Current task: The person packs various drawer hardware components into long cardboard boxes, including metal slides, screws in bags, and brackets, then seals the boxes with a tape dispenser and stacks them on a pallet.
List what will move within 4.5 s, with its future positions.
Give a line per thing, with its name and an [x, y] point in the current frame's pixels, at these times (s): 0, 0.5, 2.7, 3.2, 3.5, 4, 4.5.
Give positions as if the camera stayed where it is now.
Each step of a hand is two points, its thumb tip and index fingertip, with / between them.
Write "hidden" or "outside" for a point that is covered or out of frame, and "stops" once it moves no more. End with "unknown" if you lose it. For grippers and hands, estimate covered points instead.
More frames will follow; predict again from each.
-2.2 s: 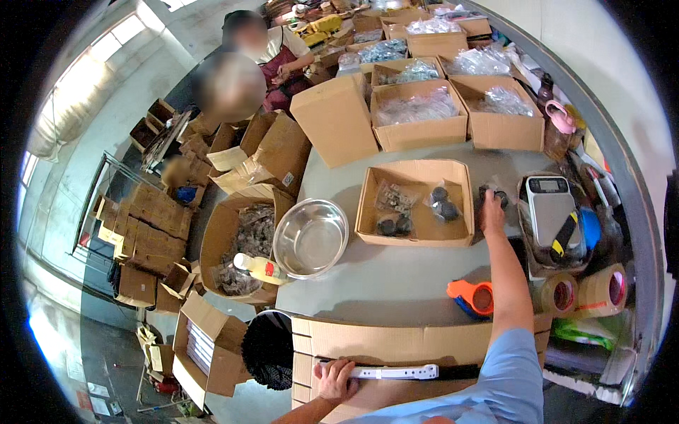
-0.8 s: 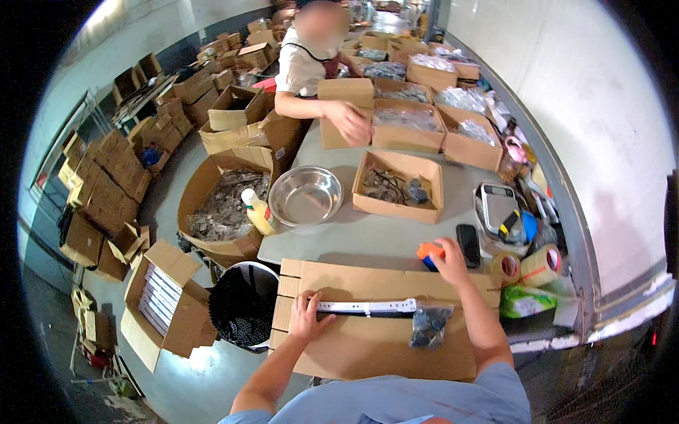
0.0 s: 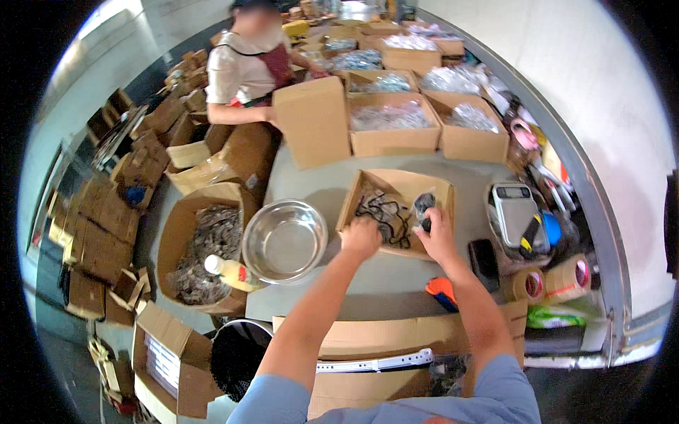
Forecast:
small bag of black round parts: [424, 208] [485, 352] [488, 359] stops
black curved handles: [390, 219] [390, 219] [400, 232] [393, 245] [411, 214] [464, 366] [472, 373]
left hand: [378, 237]/[372, 226] [374, 233]/[363, 218] [366, 320]/[366, 308] [362, 337]/[360, 327] [360, 363]/[361, 354] [371, 408]/[383, 391] [345, 422]/[371, 397]
right hand: [420, 230]/[427, 218] [475, 373]/[486, 360] [413, 221]/[414, 216] [407, 238]/[406, 236] [437, 227]/[435, 218] [476, 365]/[473, 354] [431, 261]/[430, 253]

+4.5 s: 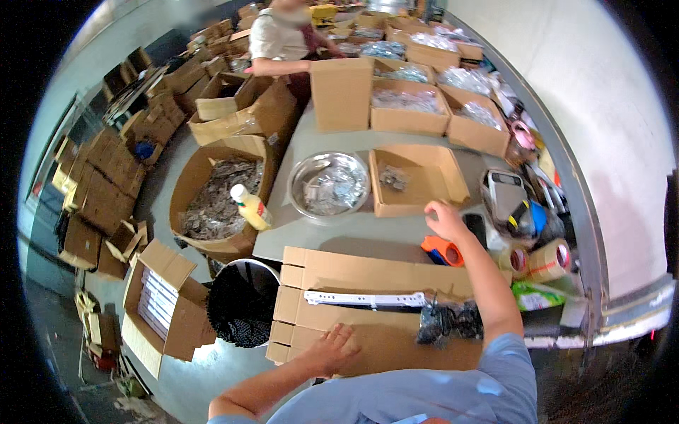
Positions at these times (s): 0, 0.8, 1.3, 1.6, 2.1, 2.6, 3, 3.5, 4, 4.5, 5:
small bag of metal brackets: [393, 178] [422, 250] [385, 340] [389, 336] [404, 339] [414, 336] [408, 346] hidden hidden hidden hidden
stainless steel bowl: [329, 184] [329, 184] [329, 184] [329, 184] [332, 185] [366, 214] [363, 283] [391, 306] [339, 183] [331, 194] [331, 194]
bunch of clear screw bags: [331, 190] [331, 190] [331, 190] [331, 190] [332, 190] [366, 220] [367, 294] [383, 343] [364, 323] [347, 320] [362, 328]
left hand: [331, 371]/[360, 345] [353, 361]/[365, 350] [363, 357]/[365, 350] [373, 343]/[386, 328] [382, 355]/[392, 342] [386, 358]/[407, 334] [383, 359]/[395, 342] [383, 354]/[385, 344] [384, 356]/[387, 344] [380, 358]/[383, 347] [363, 367]/[366, 341]
right hand: [428, 222]/[427, 216] [432, 261]/[433, 247] [403, 355]/[402, 345] [406, 342]/[411, 335] [354, 208]/[352, 210] [407, 242]/[404, 234] [414, 292]/[413, 279] [445, 303]/[450, 285] [369, 204]/[368, 202] [391, 335]/[375, 305] [371, 295]/[369, 292]

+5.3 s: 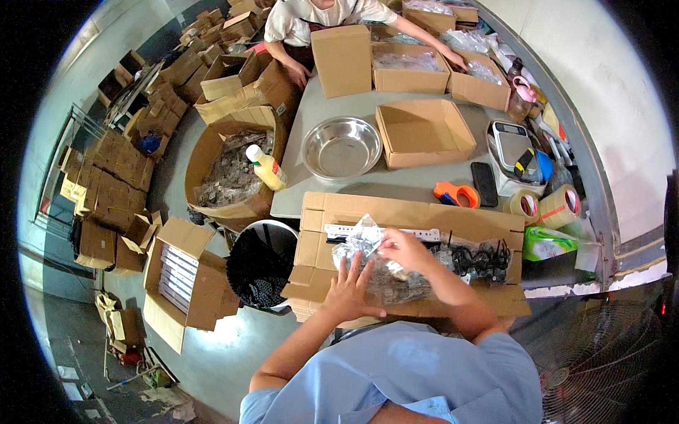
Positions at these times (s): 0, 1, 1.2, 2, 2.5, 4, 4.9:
bunch of clear screw bags: [382, 263] [411, 264] [411, 264] [411, 264] [411, 264] hidden hidden
left hand: [380, 307]/[370, 264] [379, 321]/[402, 307] [388, 296]/[408, 272] [397, 273]/[399, 241] [400, 256]/[412, 229] [392, 282]/[414, 254] [414, 286]/[430, 254]
right hand: [381, 251]/[380, 243] [435, 219]/[446, 203] [439, 236]/[453, 209] [432, 295]/[437, 254] [465, 291]/[479, 249] [471, 292]/[475, 249] [466, 290]/[474, 243]

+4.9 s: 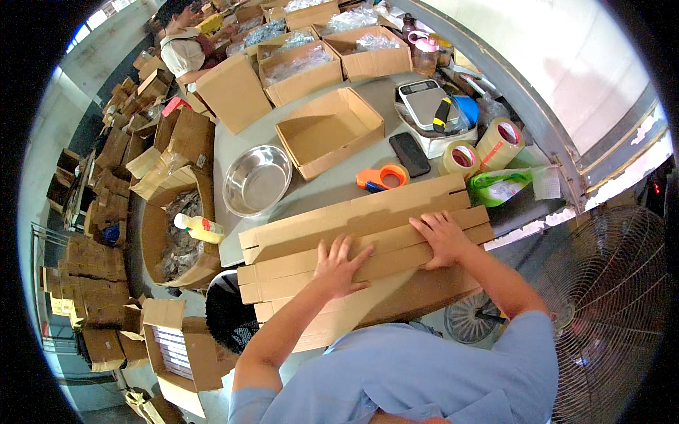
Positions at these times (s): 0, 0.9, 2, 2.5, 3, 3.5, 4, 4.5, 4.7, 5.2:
long cardboard box: [377, 258] [361, 263] [366, 265] [372, 261] [369, 258] [349, 261] [335, 267] [339, 266] [338, 263] [334, 273]
orange and blue tape dispenser: [382, 178] [382, 178] [442, 239] [456, 301] [450, 317] [347, 344] [275, 285] [287, 333] [271, 333] [260, 324]
left hand: [370, 286]/[373, 249] [417, 273]/[426, 245] [426, 267]/[428, 239] [421, 267]/[423, 240] [444, 256]/[446, 221] [321, 291]/[330, 259] [305, 291]/[305, 263] [307, 289]/[308, 263] [322, 283]/[318, 255] [323, 284]/[308, 265]
right hand: [426, 269]/[414, 221] [406, 212]/[401, 193] [443, 233]/[439, 220] [456, 298]/[455, 276] [450, 309]/[449, 289] [368, 321]/[363, 301] [298, 251]/[306, 244] [327, 299]/[333, 287] [324, 304]/[331, 290] [322, 262]/[314, 241]

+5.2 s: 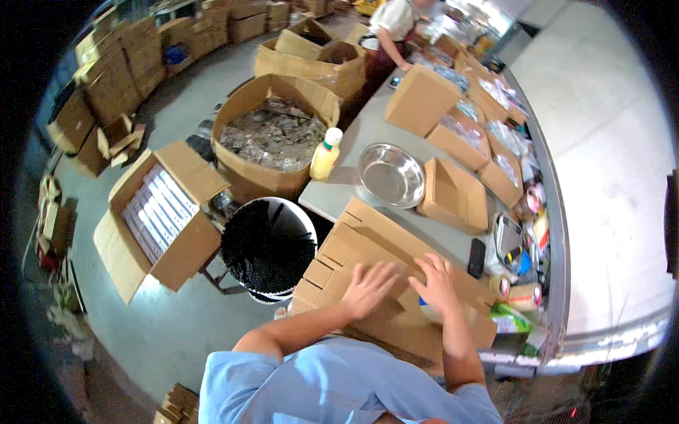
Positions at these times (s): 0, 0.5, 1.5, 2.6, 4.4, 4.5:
long cardboard box: [408, 293] [402, 281] [411, 288] [406, 288] [415, 333] [414, 331]
orange and blue tape dispenser: [426, 304] [426, 304] [438, 285] [398, 280] [479, 345] [479, 345]
left hand: [381, 292]/[392, 271] [365, 251]/[336, 242] [355, 245]/[345, 238] [343, 230]/[351, 242] [401, 317]/[409, 299] [406, 316]/[409, 300]
right hand: [413, 280]/[418, 261] [347, 240]/[342, 238] [415, 305]/[426, 288] [410, 290]/[404, 263] [448, 349]/[467, 353] [440, 349]/[461, 354]

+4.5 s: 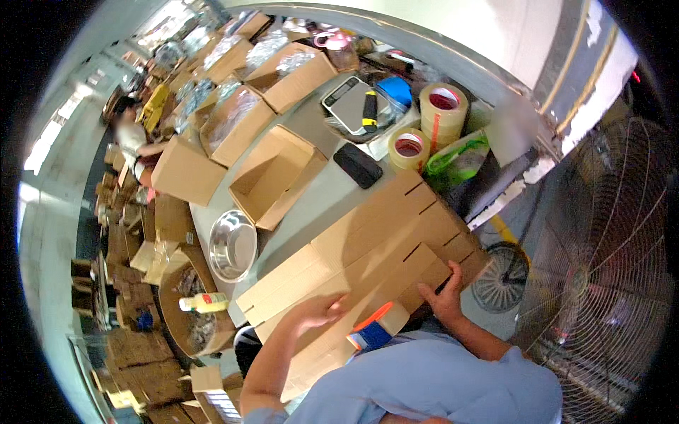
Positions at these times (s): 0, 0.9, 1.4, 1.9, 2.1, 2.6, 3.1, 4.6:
long cardboard box: [371, 314] [376, 308] [373, 311] [368, 311] [361, 322] [372, 316] [369, 316] [358, 323]
orange and blue tape dispenser: [377, 328] [377, 328] [377, 328] [365, 329] [380, 296] [447, 235] [432, 242] [321, 207]
left hand: [347, 316]/[346, 292] [409, 279]/[408, 261] [417, 264]/[409, 247] [415, 264]/[410, 267] [409, 259]/[408, 267] [409, 257]/[402, 261] [422, 288]/[414, 270] [291, 368]/[270, 365]
right hand: [426, 283]/[452, 262] [401, 289]/[428, 266] [405, 292]/[422, 275] [367, 331]/[373, 314] [386, 295]/[390, 279] [456, 226]/[464, 217] [433, 247]/[447, 225] [362, 225]/[364, 214]

